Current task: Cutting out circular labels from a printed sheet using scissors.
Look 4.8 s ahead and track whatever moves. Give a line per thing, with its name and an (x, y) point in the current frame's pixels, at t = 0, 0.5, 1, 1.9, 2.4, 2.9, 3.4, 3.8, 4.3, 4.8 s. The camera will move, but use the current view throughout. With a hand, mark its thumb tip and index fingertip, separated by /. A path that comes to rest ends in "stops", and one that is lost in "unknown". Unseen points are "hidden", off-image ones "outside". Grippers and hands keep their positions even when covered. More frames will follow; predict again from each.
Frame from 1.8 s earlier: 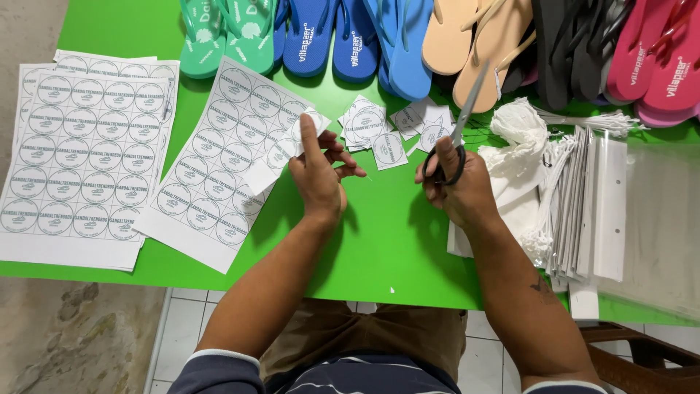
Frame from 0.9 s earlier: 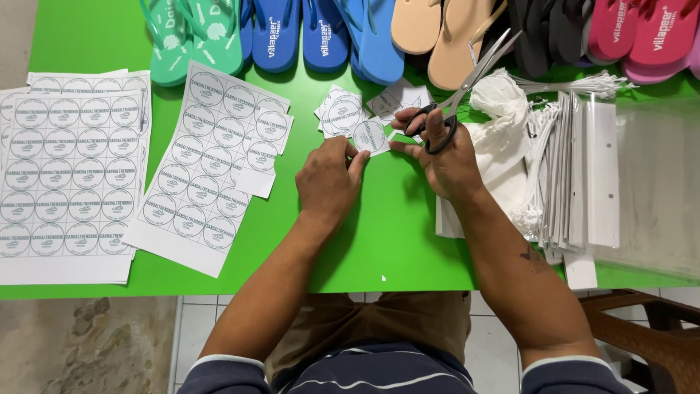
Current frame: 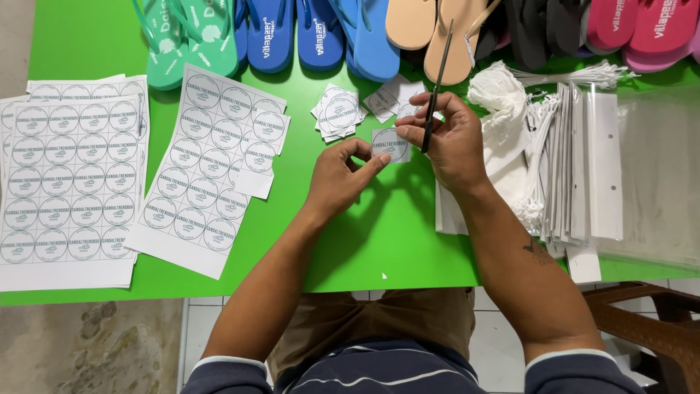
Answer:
black-handled scissors: (435, 93) (438, 90) (434, 95) (439, 95) (438, 98) (443, 95) (440, 96) (435, 108) (372, 156) (371, 164)
square paper label with round logo: (390, 146) (379, 132) (370, 135) (373, 134) (372, 133) (374, 132) (373, 133) (351, 124) (320, 112) (326, 114)
left hand: (388, 156)/(378, 159) (381, 146)/(371, 151) (387, 142)/(379, 148) (385, 138)/(378, 144) (380, 139)/(374, 146) (326, 118)/(365, 132) (380, 138)/(373, 143) (359, 124)/(356, 133) (326, 113)/(327, 118) (332, 115)/(332, 126)
right hand: (395, 128)/(417, 118) (396, 128)/(418, 120) (390, 134)/(411, 124) (391, 132)/(414, 124) (391, 132)/(414, 124) (392, 130)/(416, 123) (390, 131)/(414, 124) (392, 138)/(402, 142) (363, 183)/(359, 196) (360, 189)/(369, 203)

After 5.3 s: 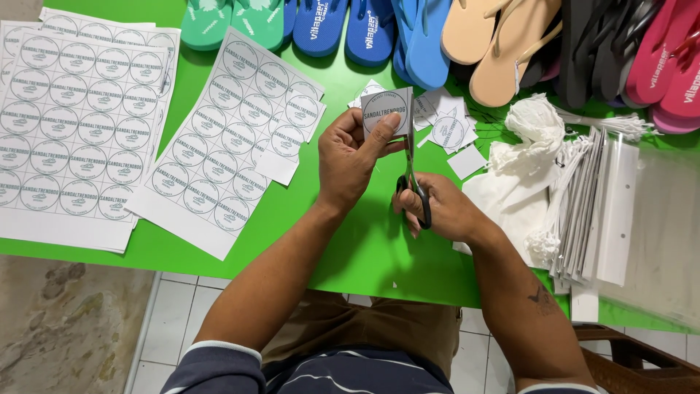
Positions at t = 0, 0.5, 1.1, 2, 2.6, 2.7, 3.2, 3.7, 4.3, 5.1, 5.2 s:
black-handled scissors: (411, 170) (411, 170) (408, 167) (406, 163) (407, 164) (405, 164) (403, 165) (403, 165) (404, 163) (509, 140) (506, 135)
square paper label with round logo: (386, 114) (386, 114) (383, 112) (381, 111) (378, 112) (375, 114) (373, 119) (373, 119) (376, 120) (412, 137) (413, 138)
left hand: (396, 113)/(387, 127) (395, 113)/(387, 128) (393, 113)/(385, 124) (388, 110)/(382, 123) (386, 105)/(385, 115) (386, 104)/(384, 114) (386, 108)/(383, 115) (386, 108)/(385, 115) (390, 108)/(386, 116) (417, 151)/(410, 112) (419, 154)/(411, 112)
right hand: (397, 191)/(397, 209) (397, 188)/(399, 209) (396, 188)/(402, 207) (392, 187)/(404, 211) (389, 188)/(404, 211) (386, 189)/(402, 211) (385, 191)/(402, 213) (385, 191)/(402, 212) (384, 186)/(401, 210) (438, 139)/(466, 130) (436, 139)/(467, 129)

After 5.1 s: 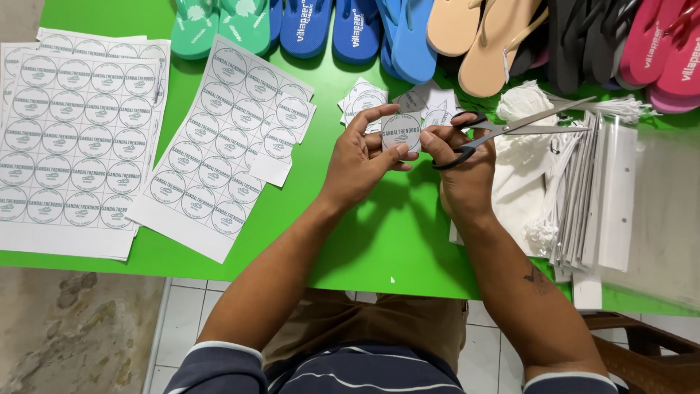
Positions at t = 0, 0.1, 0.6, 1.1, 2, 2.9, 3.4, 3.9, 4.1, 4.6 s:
black-handled scissors: (498, 130) (495, 125) (499, 126) (473, 133) (461, 130) (400, 167) (399, 165) (397, 163) stops
square paper label with round logo: (400, 132) (402, 134) (403, 130) (391, 140) (393, 119) (367, 107) stops
left hand: (404, 146)/(396, 108) (407, 149)/(397, 108) (404, 144)/(391, 115) (402, 137)/(397, 131) (398, 128)/(391, 134) (373, 111)/(367, 123) stops
right hand: (426, 133)/(454, 123) (425, 133)/(456, 122) (425, 131)/(457, 121) (401, 151)/(436, 130) (407, 149)/(417, 141) (384, 187)/(391, 206) (384, 185)/(392, 205) (383, 184)/(393, 207) stops

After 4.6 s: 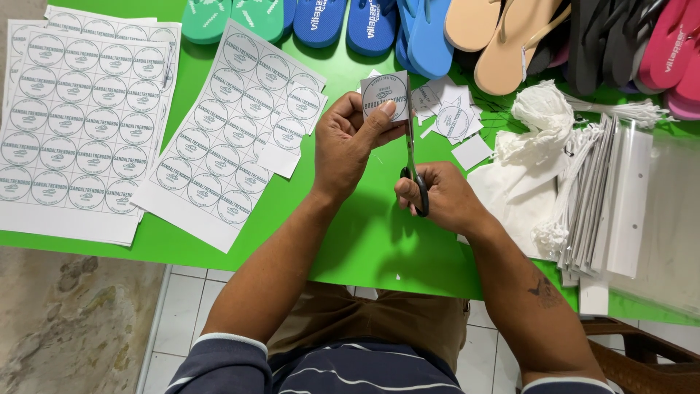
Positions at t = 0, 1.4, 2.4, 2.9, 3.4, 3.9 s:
black-handled scissors: (411, 154) (446, 138) (424, 149) (424, 149) (524, 122) (502, 120)
square paper label with round logo: (385, 97) (391, 101) (403, 115) (403, 116) (414, 121) (418, 128)
left hand: (390, 100)/(383, 114) (395, 106)/(388, 114) (406, 120)/(395, 131) (407, 120)/(398, 131) (423, 126)/(412, 136) (415, 125)/(410, 128)
right hand: (392, 177)/(401, 204) (422, 159)/(413, 176) (405, 168)/(409, 191) (405, 166)/(408, 191) (464, 124)/(468, 121) (431, 141)/(463, 125)

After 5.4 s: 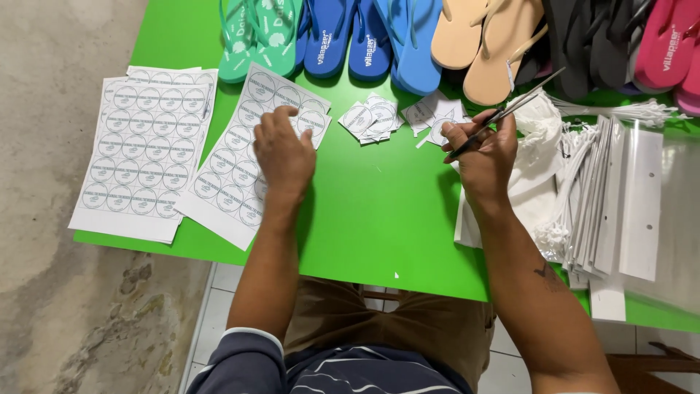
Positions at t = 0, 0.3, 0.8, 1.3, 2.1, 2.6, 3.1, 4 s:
black-handled scissors: (494, 118) (491, 115) (490, 117) (469, 132) (425, 144) (402, 164) stops
paper strip of round labels with blank end: (310, 132) (303, 145) (310, 134) (396, 108) (357, 75) (379, 90) (389, 96) (391, 101)
left hand: (310, 132)/(294, 115) (313, 146)/(282, 139) (311, 126)/(309, 134) (398, 111)/(384, 119) (341, 92)/(340, 105) (365, 103)/(362, 114) (377, 108)/(371, 118) (380, 109)/(375, 118)
right hand: (446, 123)/(475, 120) (441, 124)/(470, 120) (438, 125)/(467, 120) (415, 150)/(442, 130) (411, 162)/(401, 177) (388, 188)/(401, 208) (388, 182)/(404, 205) (387, 180)/(403, 205)

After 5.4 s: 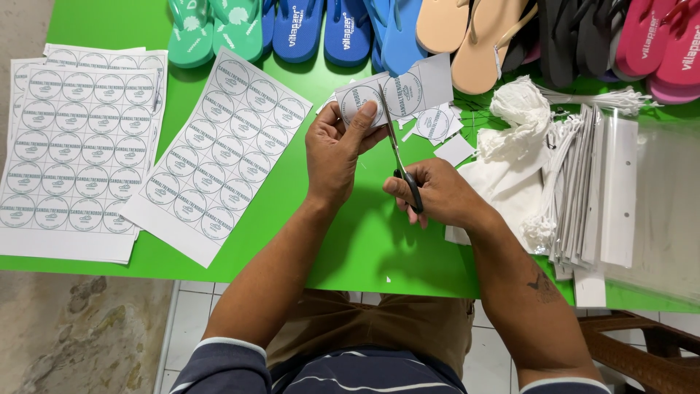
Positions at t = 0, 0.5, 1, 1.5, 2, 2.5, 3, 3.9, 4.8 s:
black-handled scissors: (398, 159) (393, 159) (388, 159) (390, 157) (392, 156) (390, 158) (421, 151) (460, 106) (515, 95)
paper strip of round labels with blank end: (396, 94) (387, 98) (385, 99) (389, 102) (394, 106) (397, 112) (357, 95) (423, 150) (414, 138)
square paper label with round logo: hidden hidden hidden hidden hidden hidden hidden (360, 127) (336, 109)
left hand: (373, 98)/(365, 109) (363, 93)/(358, 103) (354, 90)/(352, 101) (359, 94)/(355, 104) (364, 96)/(360, 106) (369, 99)/(360, 108) (337, 86)/(326, 87) (380, 121)/(369, 115) (408, 151)/(397, 110)
right hand: (380, 180)/(400, 208) (375, 185)/(399, 210) (372, 186)/(394, 210) (374, 185)/(395, 209) (375, 183)/(395, 207) (369, 183)/(395, 209) (405, 178)/(425, 203) (429, 144)/(449, 133) (447, 112)/(464, 116)

